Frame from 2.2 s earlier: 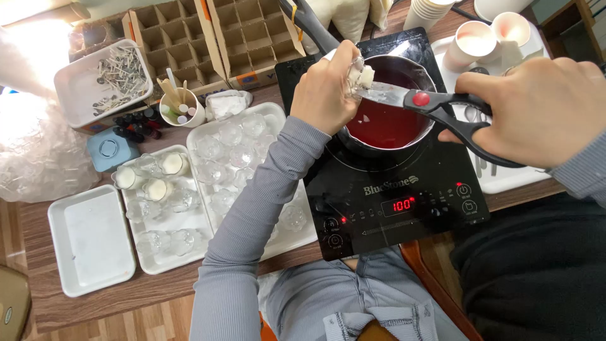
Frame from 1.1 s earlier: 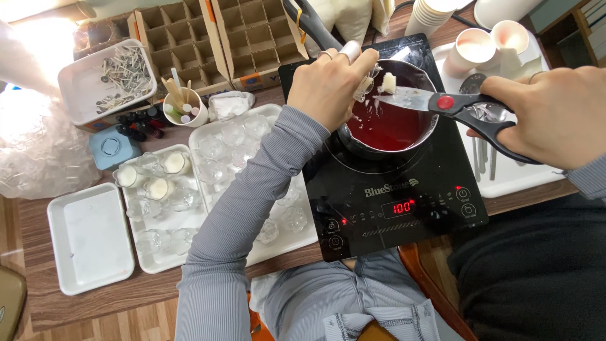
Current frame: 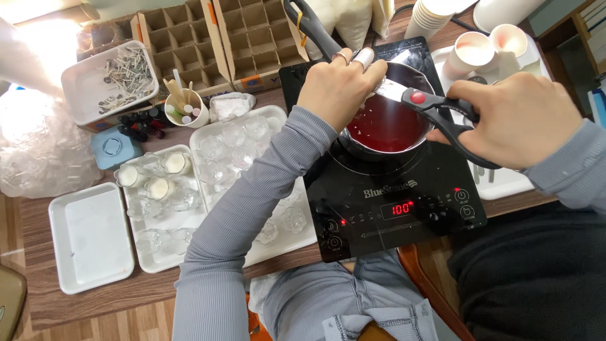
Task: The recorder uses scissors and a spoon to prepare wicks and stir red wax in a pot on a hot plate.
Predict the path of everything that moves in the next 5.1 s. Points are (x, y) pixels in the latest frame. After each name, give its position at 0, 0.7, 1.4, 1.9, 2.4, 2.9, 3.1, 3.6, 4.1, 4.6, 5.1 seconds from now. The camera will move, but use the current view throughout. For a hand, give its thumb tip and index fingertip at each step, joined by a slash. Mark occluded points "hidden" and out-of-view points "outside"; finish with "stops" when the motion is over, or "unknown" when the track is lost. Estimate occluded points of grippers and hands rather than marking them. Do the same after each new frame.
black-handled scissors with red pivot: (430, 102) (435, 106) (456, 121) (448, 112) (434, 113) (429, 120) (426, 119) (428, 115) (427, 112) (427, 110) (430, 102)
small flower-shaped glass candle holder: (369, 85) (369, 87) (359, 84) (363, 90) (369, 92) (367, 95) (366, 95) (364, 93) (361, 95) (359, 95) (356, 87)
left hand: (365, 82)/(367, 70) (364, 74)/(366, 64) (343, 88)/(356, 54) (343, 87)/(355, 66) (349, 89)/(362, 66) (351, 101)/(363, 66) (349, 103)/(362, 62) (346, 98)/(359, 66) (350, 96)/(363, 71) (357, 108)/(363, 76) (346, 88)/(358, 57)
right hand: (432, 138)/(458, 99) (441, 139)/(473, 107) (468, 146)/(483, 112) (492, 132)/(497, 110) (493, 135)/(480, 110) (484, 136)/(479, 127) (478, 134)/(477, 127) (479, 129)/(477, 114) (463, 120)/(475, 103) (459, 112)/(471, 96) (483, 117)/(477, 87)

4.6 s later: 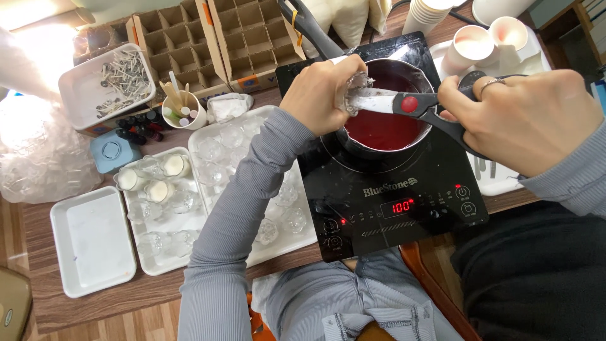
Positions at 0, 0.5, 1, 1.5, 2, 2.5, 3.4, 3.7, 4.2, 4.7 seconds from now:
black-handled scissors with red pivot: (421, 106) (424, 98) (416, 104) (436, 105) (423, 102) (427, 105) (415, 101) (414, 103) (419, 115) (450, 120)
small flower-shaped glass candle holder: (353, 93) (351, 84) (352, 83) (349, 81) (356, 82) (352, 82) (362, 86) (363, 88) (360, 91) (350, 75)
left hand: (352, 106)/(357, 73) (341, 86)/(351, 54) (339, 83)/(352, 54) (341, 83)/(345, 52) (339, 87)/(350, 52) (338, 81)/(347, 49) (354, 69)/(354, 62) (358, 67)/(354, 67) (356, 70)/(353, 68) (338, 69)/(346, 48)
right hand: (454, 108)/(465, 90) (479, 112)/(472, 81) (424, 141)/(437, 92) (441, 141)/(471, 99) (429, 135)/(453, 97) (434, 142)/(453, 101) (418, 139)/(447, 99) (417, 140)/(441, 97) (422, 151)/(445, 108) (458, 152)/(484, 119)

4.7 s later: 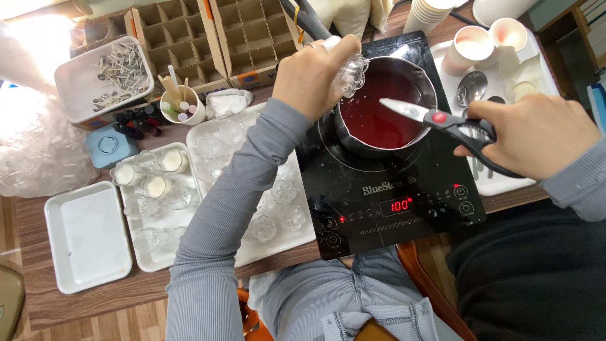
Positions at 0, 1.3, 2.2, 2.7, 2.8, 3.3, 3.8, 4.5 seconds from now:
black-handled scissors with red pivot: (450, 122) (425, 122) (421, 112) (423, 112) (427, 122) (448, 114) (453, 112) (419, 108)
small flower-shaped glass candle holder: (351, 76) (360, 88) (365, 88) (368, 85) (366, 87) (366, 86) (356, 78) (365, 85)
left hand: (339, 69)/(348, 48) (358, 72)/(358, 66) (362, 72)/(359, 66) (364, 70)/(361, 65) (363, 69)/(358, 67) (363, 69)/(359, 69) (343, 73)/(360, 52) (364, 69)/(368, 60)
right hand: (457, 154)/(483, 122) (431, 152)/(458, 125) (425, 145)/(451, 117) (424, 145)/(447, 116) (429, 154)/(456, 131) (451, 144)/(475, 118) (456, 144)/(480, 115) (445, 133)/(450, 105)

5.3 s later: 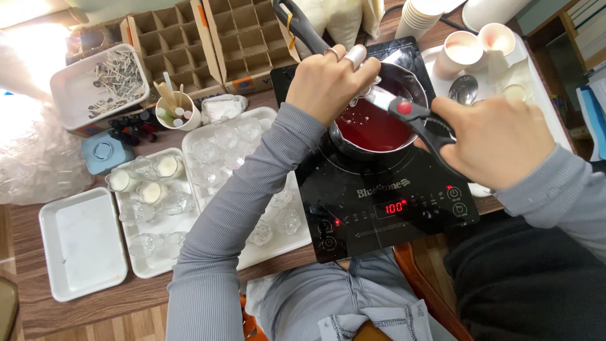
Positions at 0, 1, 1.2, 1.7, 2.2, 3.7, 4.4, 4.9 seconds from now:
black-handled scissors with red pivot: (415, 115) (424, 125) (421, 124) (428, 106) (416, 113) (428, 118) (422, 114) (424, 124)
small flower-shaped glass candle holder: (363, 90) (358, 87) (361, 89) (354, 79) (361, 85) (372, 89) (369, 86) (363, 87)
left hand: (364, 74)/(361, 67) (356, 69)/(351, 66) (359, 70)/(359, 65) (359, 83)/(362, 53) (355, 76)/(368, 63) (372, 74)/(368, 69) (368, 72)/(364, 66) (355, 68)/(356, 62)
right hand: (436, 138)/(451, 117) (449, 148)/(457, 127) (445, 149)/(454, 129) (431, 138)/(471, 112) (421, 143)/(456, 119) (449, 147)/(462, 119) (457, 142)/(459, 121) (457, 152)/(458, 129)

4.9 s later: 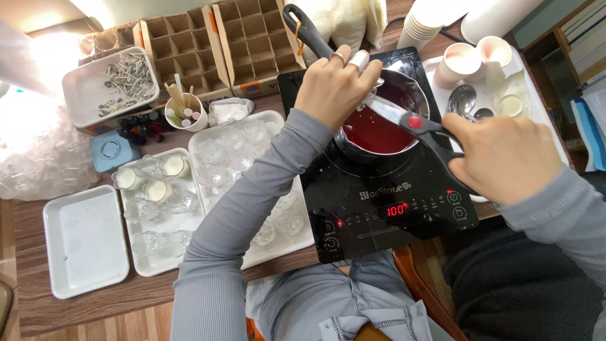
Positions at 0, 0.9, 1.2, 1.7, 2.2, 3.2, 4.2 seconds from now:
black-handled scissors with red pivot: (425, 129) (460, 127) (460, 125) (434, 130) (433, 126) (444, 126) (392, 152)
small flower-shaped glass candle holder: (366, 92) (353, 92) (348, 96) (370, 101) (373, 102) (353, 87) (326, 124)
left hand: (359, 74)/(360, 68) (364, 121)/(354, 70) (353, 112)/(359, 73) (366, 92)/(369, 85) (371, 88)/(370, 84) (345, 102)/(343, 64) (336, 142)/(320, 101)
right hand: (457, 156)/(458, 135) (485, 143)/(490, 123) (487, 150)/(492, 120) (469, 152)/(469, 134) (468, 148)/(467, 126) (458, 148)/(470, 125) (395, 182)/(405, 155)

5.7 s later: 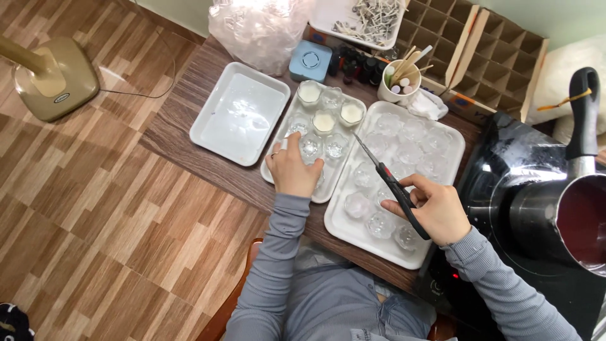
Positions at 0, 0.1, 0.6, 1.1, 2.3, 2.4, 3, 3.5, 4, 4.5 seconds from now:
black-handled scissors with red pivot: (388, 178) (387, 176) (386, 174) (397, 168) (429, 192) (441, 205) (560, 281) outside outside outside
small glass candle holder with white wax: (351, 114) (351, 114) (351, 114) (351, 114) (393, 165) (409, 173) (500, 210) (591, 202) (574, 196) (579, 199)
left hand: (319, 161)/(299, 134) (321, 162)/(299, 136) (325, 162)/(306, 135) (349, 129)/(350, 95) (389, 185)/(394, 147) (403, 194)/(409, 158) (491, 229)/(515, 192) (586, 210)/outside (556, 190)/(601, 179) (556, 198)/(596, 183)
right hand: (384, 207)/(399, 191) (385, 206)/(400, 190) (385, 205)/(400, 190) (391, 197)/(400, 185) (421, 225)/(426, 209) (433, 237)/(440, 223) (535, 299)/(566, 278) outside outside outside

